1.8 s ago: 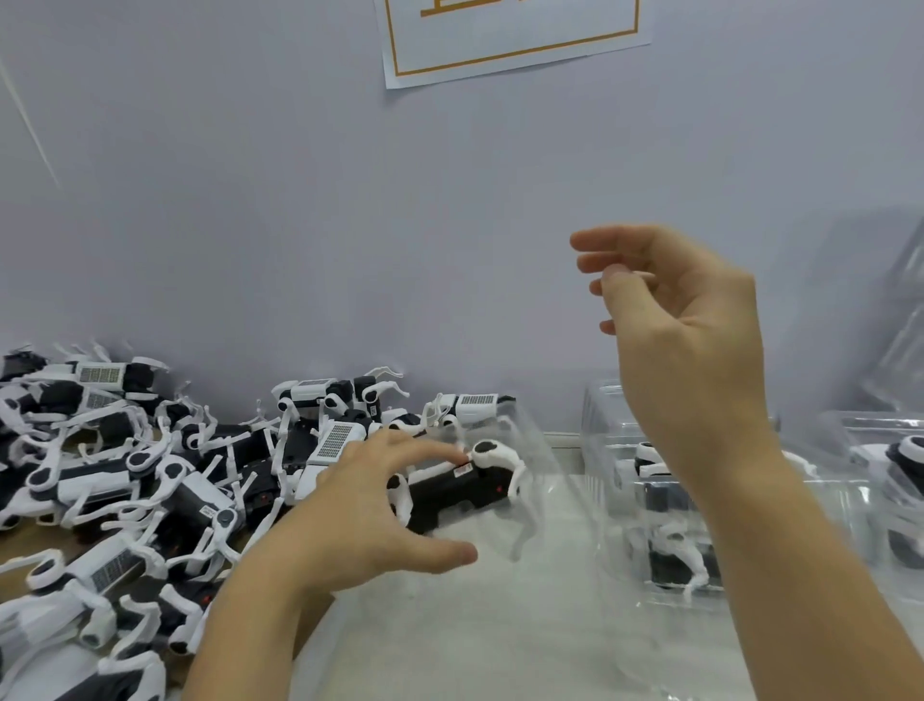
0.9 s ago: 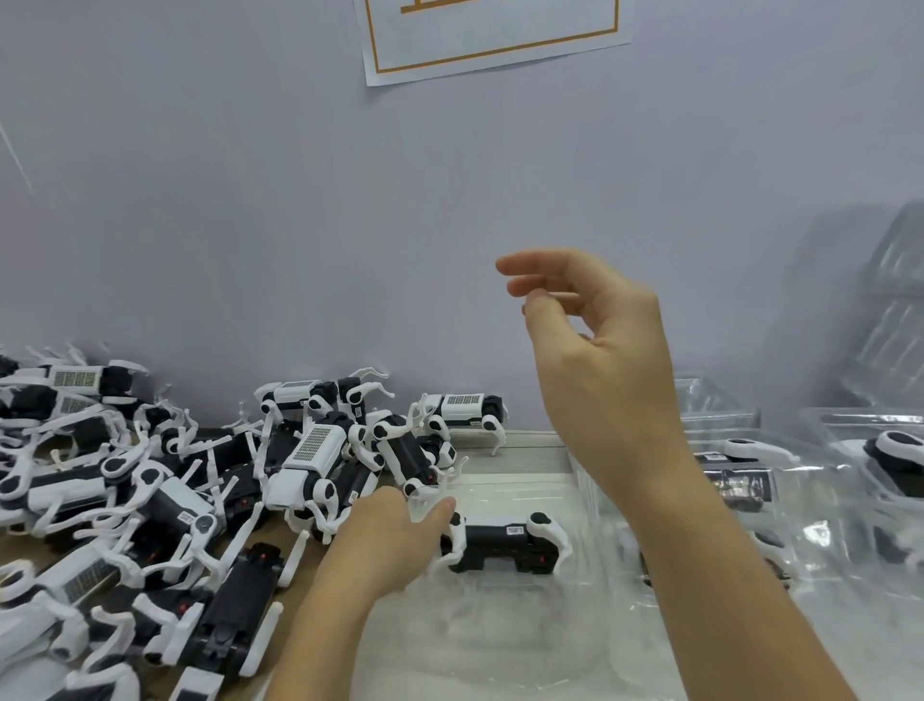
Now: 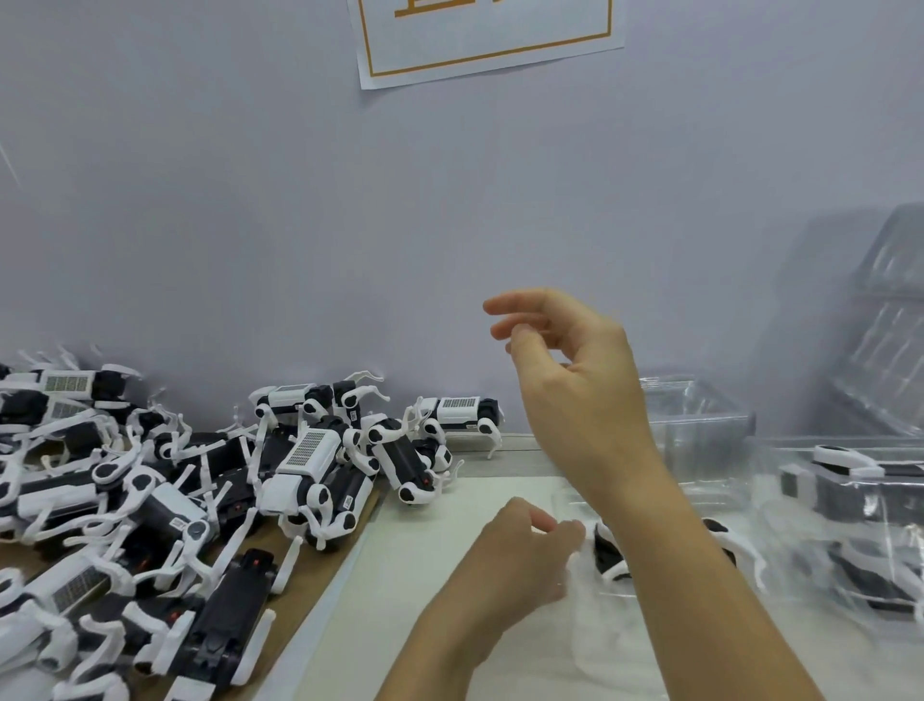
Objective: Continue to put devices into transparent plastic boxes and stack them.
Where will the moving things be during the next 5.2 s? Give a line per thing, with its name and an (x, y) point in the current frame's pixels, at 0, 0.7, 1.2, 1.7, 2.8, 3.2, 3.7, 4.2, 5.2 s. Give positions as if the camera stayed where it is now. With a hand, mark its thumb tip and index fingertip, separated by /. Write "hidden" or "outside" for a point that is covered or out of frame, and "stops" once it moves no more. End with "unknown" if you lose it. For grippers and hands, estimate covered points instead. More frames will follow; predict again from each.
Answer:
black and white robot dog toy: (664, 551) (697, 550) stops
clear plastic tray: (667, 575) (705, 570) stops
stack of clear plastic trays: (681, 429) (681, 429) (681, 429) (685, 427) (603, 446) (589, 452) (587, 459) (587, 459) (633, 449)
clear plastic tray: hidden hidden hidden hidden (575, 429) (566, 424) (571, 353) (539, 343) (430, 467)
left hand: (581, 523)/(565, 531) (590, 561)/(621, 553) (564, 530)/(597, 526) (649, 428)/(663, 409) (560, 424)/(564, 412) (524, 398)/(517, 418) (518, 344)/(503, 322) (468, 336)/(469, 347) (334, 427)/(344, 445)
right hand: (519, 333)/(480, 310) (503, 397)/(468, 385) (551, 397)/(518, 385) (682, 393)/(662, 363) (673, 441)/(649, 426) (669, 435)/(648, 439) (687, 370)/(678, 362) (659, 358)/(660, 356) (677, 456)/(664, 421)

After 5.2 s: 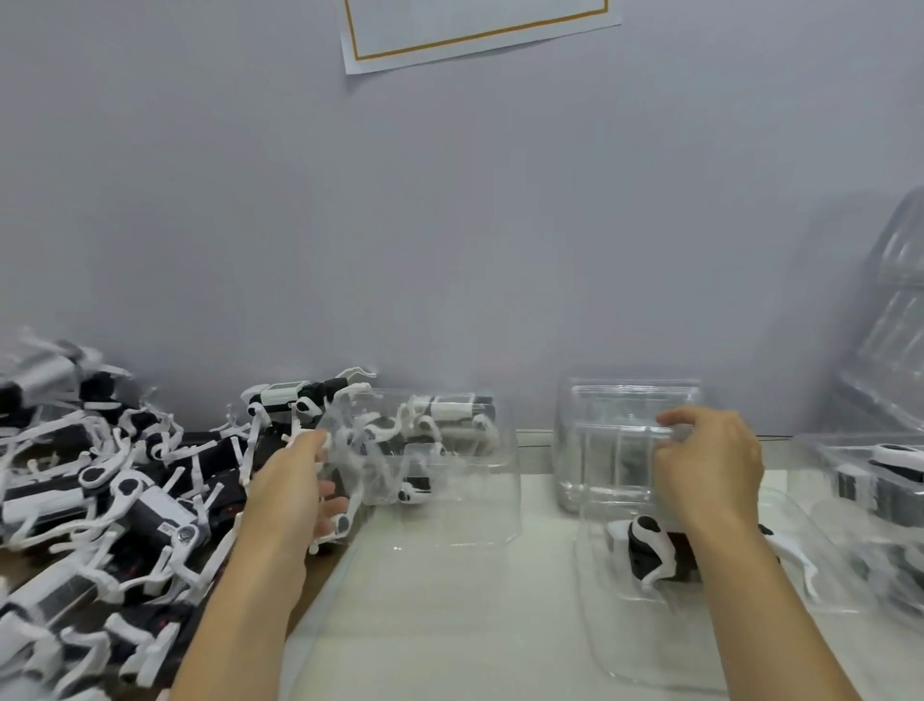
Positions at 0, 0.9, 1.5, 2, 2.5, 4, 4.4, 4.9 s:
stack of clear plastic trays: (632, 448) (659, 442) (655, 442) (663, 438) (672, 434) stops
clear plastic tray: (426, 465) (469, 506) (457, 596) (459, 575) stops
left hand: (323, 429)/(333, 447) (408, 500)/(393, 520) (378, 549)/(352, 558) unknown
right hand: (678, 454)/(665, 418) (660, 422)/(644, 389) (650, 420)/(634, 387) unknown

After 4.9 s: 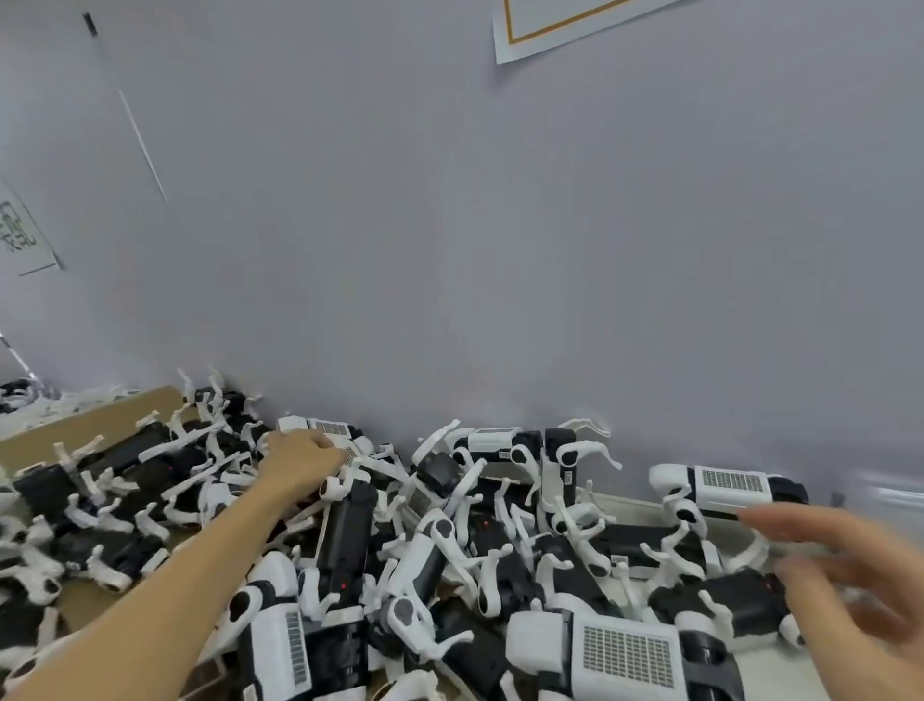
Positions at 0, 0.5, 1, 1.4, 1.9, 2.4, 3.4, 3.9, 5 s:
black and white robot dog toy: (624, 655) outside outside outside outside outside outside outside outside

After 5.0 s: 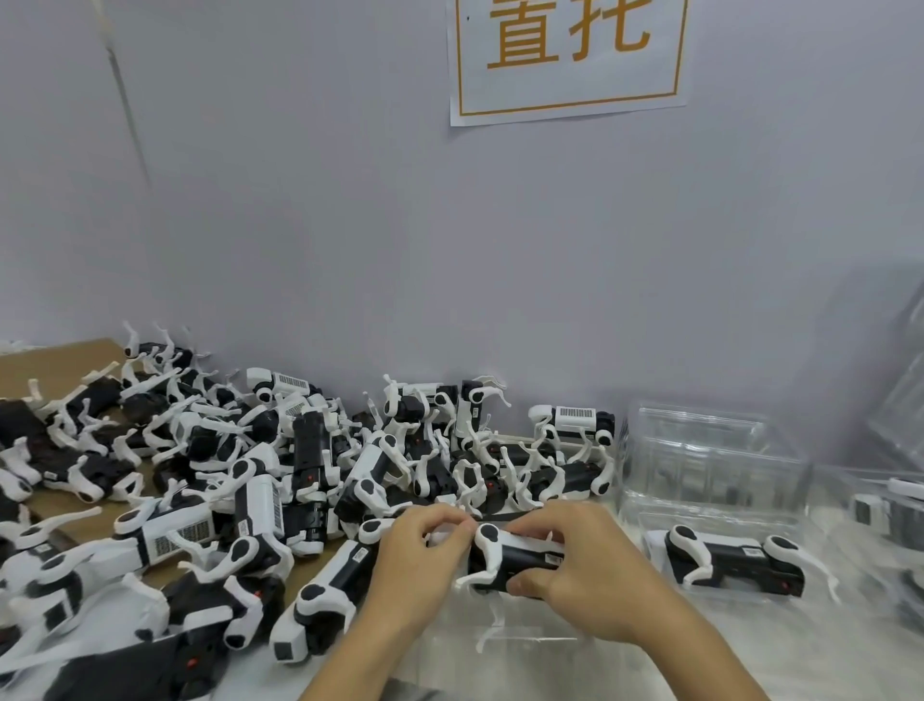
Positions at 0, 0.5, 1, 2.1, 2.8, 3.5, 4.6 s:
black and white robot dog toy: (527, 561) (522, 564) (518, 570) (520, 577) (525, 581) stops
left hand: (472, 521)/(482, 529) (470, 530)/(480, 537) (453, 543)/(484, 562) (496, 568)/(498, 558) (487, 578)/(495, 557) (490, 581)/(496, 561) (511, 568)/(510, 554)
right hand: (501, 584)/(487, 541) (499, 594)/(498, 555) (497, 596)/(497, 563) (492, 598)/(497, 560) (549, 569)/(545, 540) (557, 577)/(583, 568) (534, 559)/(546, 556)

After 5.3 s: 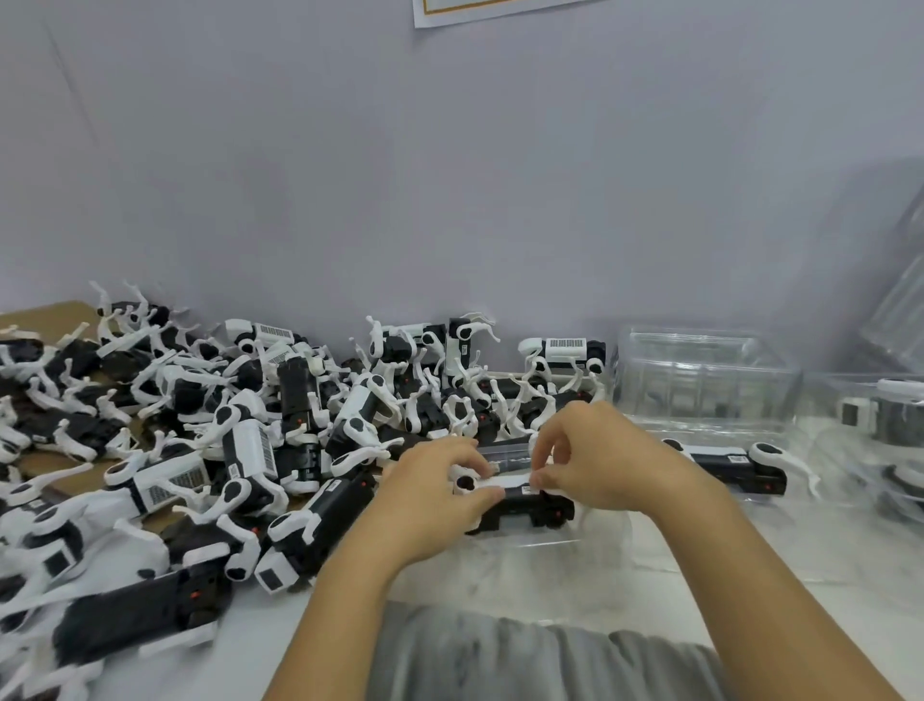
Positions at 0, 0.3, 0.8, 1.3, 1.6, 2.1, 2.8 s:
clear plastic tray: (520, 517) (518, 525) (515, 519) (516, 519) (520, 520) (521, 520) (498, 428)
black and white robot dog toy: (517, 502) (515, 507) (515, 506) (515, 506) (521, 504) (521, 507) (505, 421)
left hand: (502, 479)/(498, 473) (492, 482)/(490, 475) (472, 459)/(424, 470) (485, 477)/(431, 456) (585, 571)/(560, 464) (562, 587)/(545, 488) (554, 500)/(527, 401)
right hand: (522, 478)/(531, 474) (526, 486)/(531, 482) (532, 493)/(538, 438) (528, 510)/(530, 445) (527, 507)/(527, 442) (524, 493)/(524, 441) (544, 384)/(541, 338)

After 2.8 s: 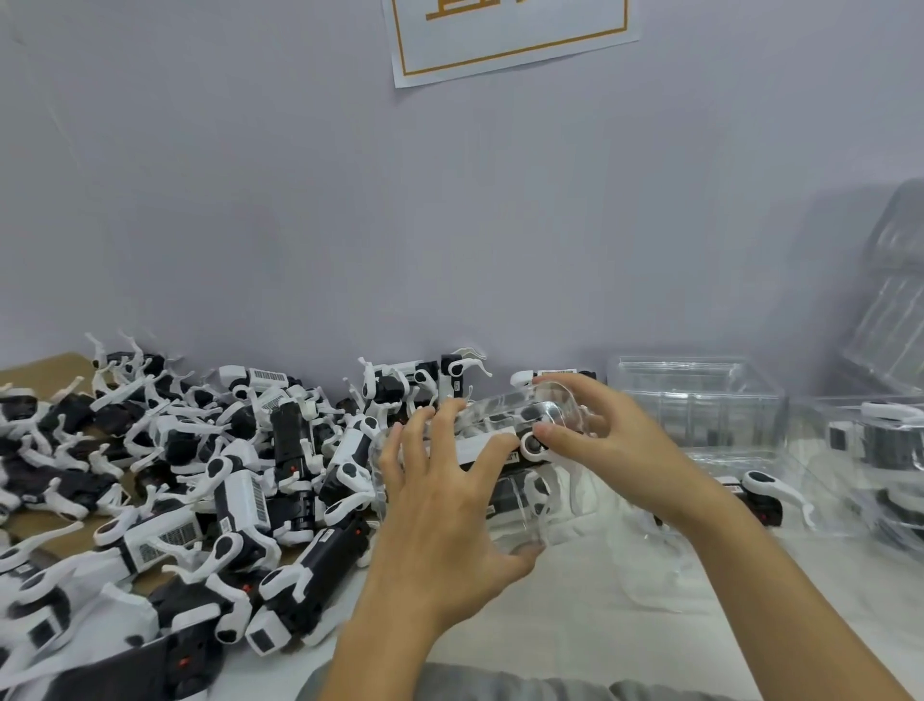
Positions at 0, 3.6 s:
clear plastic tray: (488, 470) (387, 412)
black and white robot dog toy: (494, 463) (419, 406)
left hand: (547, 542)/(516, 441) (265, 363)/(354, 346)
right hand: (531, 424)/(525, 378) (462, 494)/(470, 361)

